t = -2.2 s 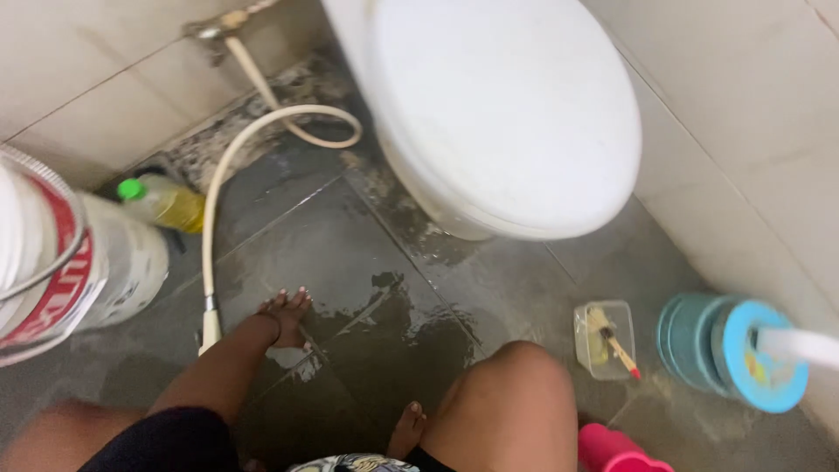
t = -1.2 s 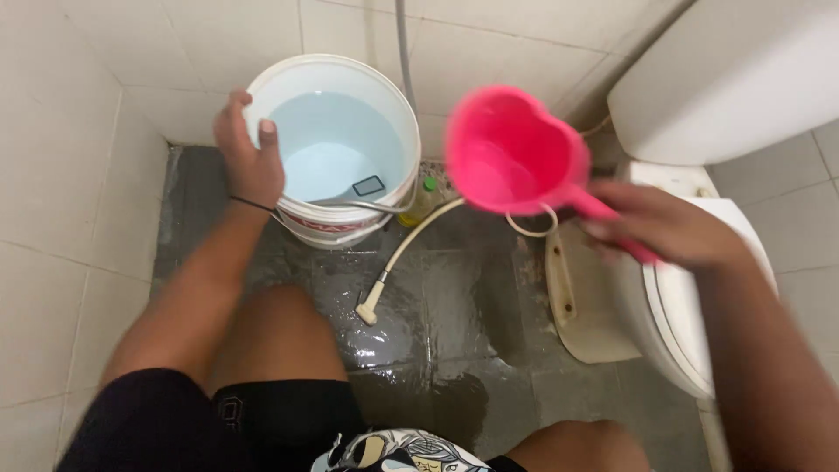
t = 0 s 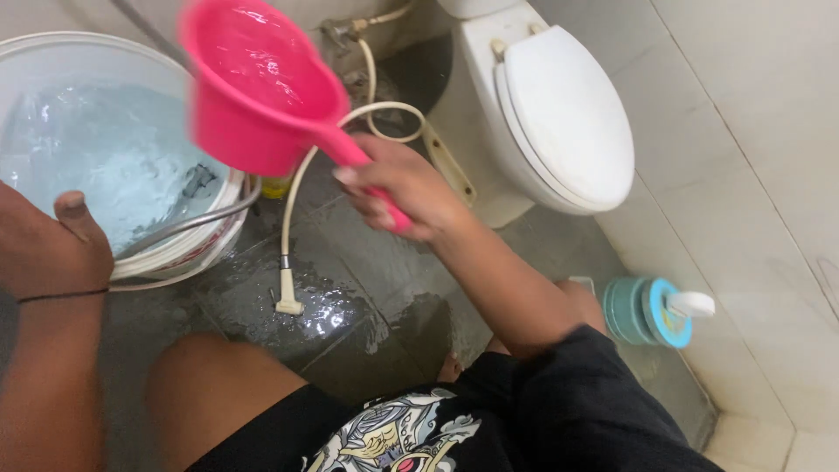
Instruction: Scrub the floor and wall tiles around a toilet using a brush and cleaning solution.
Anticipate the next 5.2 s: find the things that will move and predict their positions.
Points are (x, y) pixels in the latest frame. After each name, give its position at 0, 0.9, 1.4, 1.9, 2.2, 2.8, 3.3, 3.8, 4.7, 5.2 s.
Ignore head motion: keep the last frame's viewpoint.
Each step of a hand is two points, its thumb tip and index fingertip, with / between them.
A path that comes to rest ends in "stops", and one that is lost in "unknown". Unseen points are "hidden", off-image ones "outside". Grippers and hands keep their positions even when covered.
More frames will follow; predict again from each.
pink heart-shaped water dipper: (269, 94) (511, 230) (498, 226) (482, 252) (466, 232) (324, 110) (134, 152) (131, 152) (429, 183) (590, 251)
cream bidet sprayer with hose: (287, 294) (287, 294) (287, 294) (287, 294) (287, 294) (287, 294) (287, 294) (287, 294) (336, 292) (444, 330)
right hand: (343, 175)/(332, 160) (543, 245)/(538, 245) (537, 207)/(534, 213) (520, 243)/(512, 242) (506, 195)/(500, 204) (362, 197)/(365, 195) (197, 203)/(202, 203) (204, 137)/(222, 156) (505, 237)/(506, 239) (738, 357)/(725, 339)

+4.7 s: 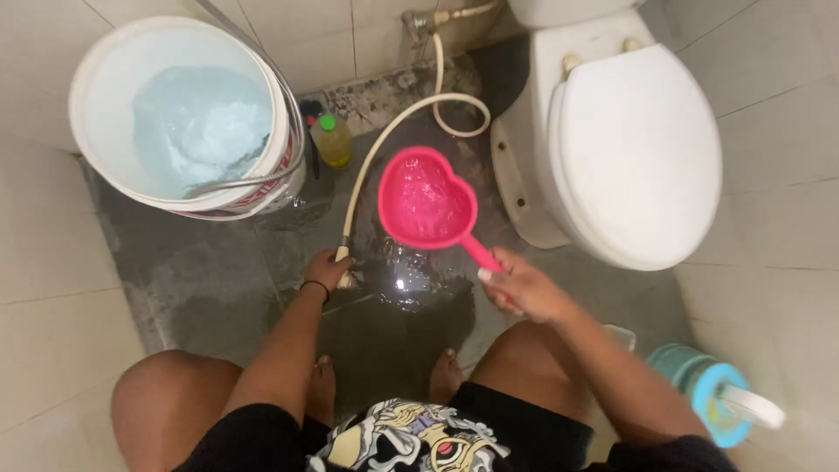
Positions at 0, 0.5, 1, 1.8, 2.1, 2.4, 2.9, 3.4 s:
pink heart-shaped water dipper: (430, 202) (495, 319) (568, 310) (518, 173) (521, 147) (511, 28) (356, 84) (173, 84)
cream bidet sprayer with hose: (343, 266) (383, 332) (432, 398) (373, 410) (335, 467) outside outside (313, 455)
left hand: (354, 260)/(341, 257) (390, 299)/(385, 282) (433, 427)/(422, 360) (373, 456)/(356, 336) outside/(326, 367) outside outside/(323, 443) outside/(306, 423)
right hand: (482, 273)/(486, 274) (584, 463)/(594, 444) (609, 428)/(629, 415) (519, 232)/(532, 220) (510, 189)/(528, 173) (511, 136)/(515, 132) (402, 169)/(413, 142) (247, 139)/(232, 107)

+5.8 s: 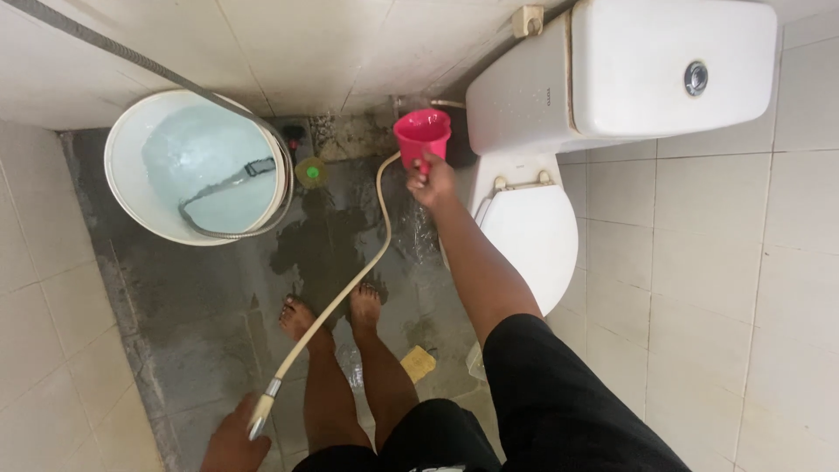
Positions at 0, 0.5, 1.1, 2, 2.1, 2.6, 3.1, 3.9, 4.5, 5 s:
pink heart-shaped water dipper: (423, 138) (430, 194) (410, 217) (430, 222) (437, 216) (413, 212) (406, 198) (187, 190) (186, 114) (166, 131)
cream bidet sprayer with hose: hidden (231, 372) (333, 229) (369, 231) (369, 222) (369, 248) (344, 249) (264, 317) (206, 327) (212, 305)
right hand: (425, 153)/(422, 159) (421, 226)/(423, 225) (439, 309)/(447, 304) (458, 354)/(473, 339) (463, 355)/(478, 341) (455, 354)/(475, 346) (445, 335)/(459, 327) (245, 238)/(258, 206) (204, 165)/(211, 158) (245, 175)/(238, 184)

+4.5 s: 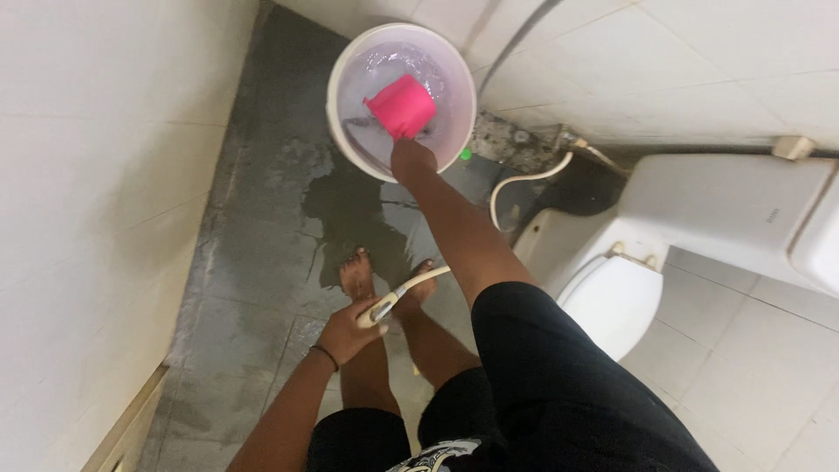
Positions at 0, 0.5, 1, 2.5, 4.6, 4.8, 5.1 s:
pink heart-shaped water dipper: (401, 108) (419, 130) (527, 314) (665, 371) (675, 436) (761, 396) (693, 369)
cream bidet sprayer with hose: (376, 311) (381, 291) hidden (737, 175) hidden hidden hidden
left hand: (389, 336)/(384, 301) (392, 301)/(376, 290) (444, 289)/(437, 285) (783, 159)/(756, 157) unknown
right hand: (396, 157)/(401, 151) (463, 190)/(451, 194) (551, 410)/(549, 372) (657, 437)/(645, 419) (671, 443)/(664, 459) (723, 428)/(720, 446) (641, 431)/(627, 448)

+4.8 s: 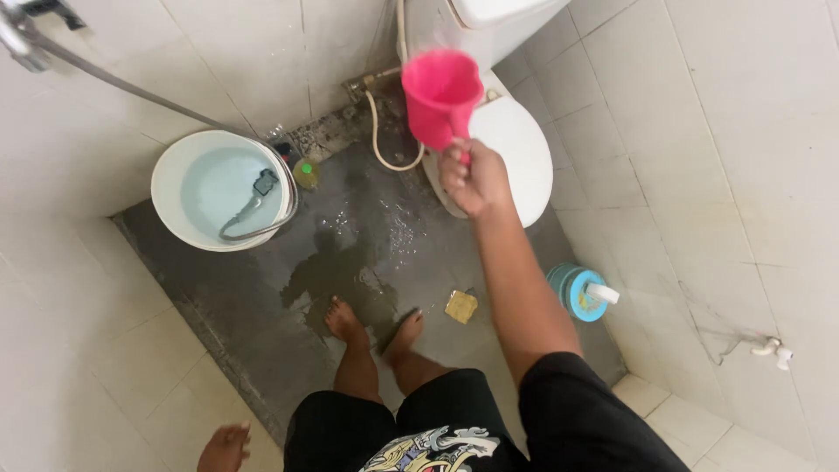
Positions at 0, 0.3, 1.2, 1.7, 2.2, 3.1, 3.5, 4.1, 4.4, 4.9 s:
pink heart-shaped water dipper: (442, 98) (457, 122) (531, 434) (499, 314) (417, 262) (215, 194) (226, 202) (252, 194) (340, 239) (435, 226)
left hand: (252, 427)/(247, 443) (305, 347)/(308, 352) (514, 428)/(509, 409) (352, 368)/(341, 366) (365, 339)/(369, 348) (230, 222)/(220, 240) (241, 240)/(235, 237) (261, 263)/(260, 265) (329, 309)/(330, 301) (396, 320)/(402, 310)
right hand: (456, 140)/(461, 152) (481, 194)/(479, 213) outside (499, 311)/(498, 315) (411, 298)/(408, 304) (375, 370)/(379, 378) (389, 386)/(383, 401) (340, 338)/(332, 353) (336, 290)/(322, 289) (434, 253)/(436, 258)

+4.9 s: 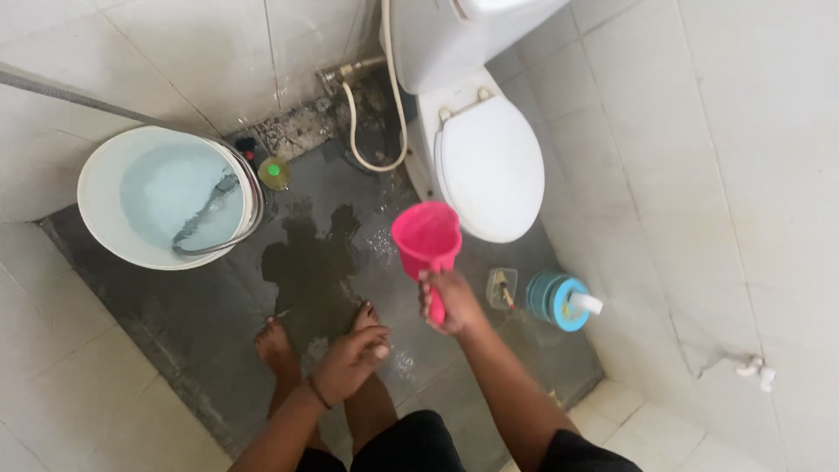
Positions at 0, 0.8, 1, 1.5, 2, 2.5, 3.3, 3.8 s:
pink heart-shaped water dipper: (427, 241) (490, 234) (478, 243) (490, 189) (483, 199) (524, 136) (178, 203) (191, 194)
left hand: (383, 349)/(388, 334) (351, 349)/(365, 338) (337, 351)/(353, 341) (318, 361)/(336, 349) (314, 348)/(333, 339) (324, 332)/(342, 327) (209, 254)/(199, 253) (203, 214)/(197, 237)
right hand: (425, 273)/(428, 278) (513, 269)/(496, 256) (485, 249)/(480, 246) (511, 210)/(505, 207) (476, 217)/(478, 217) (479, 186)/(502, 166) (322, 333)/(315, 316) (393, 337)/(381, 341)

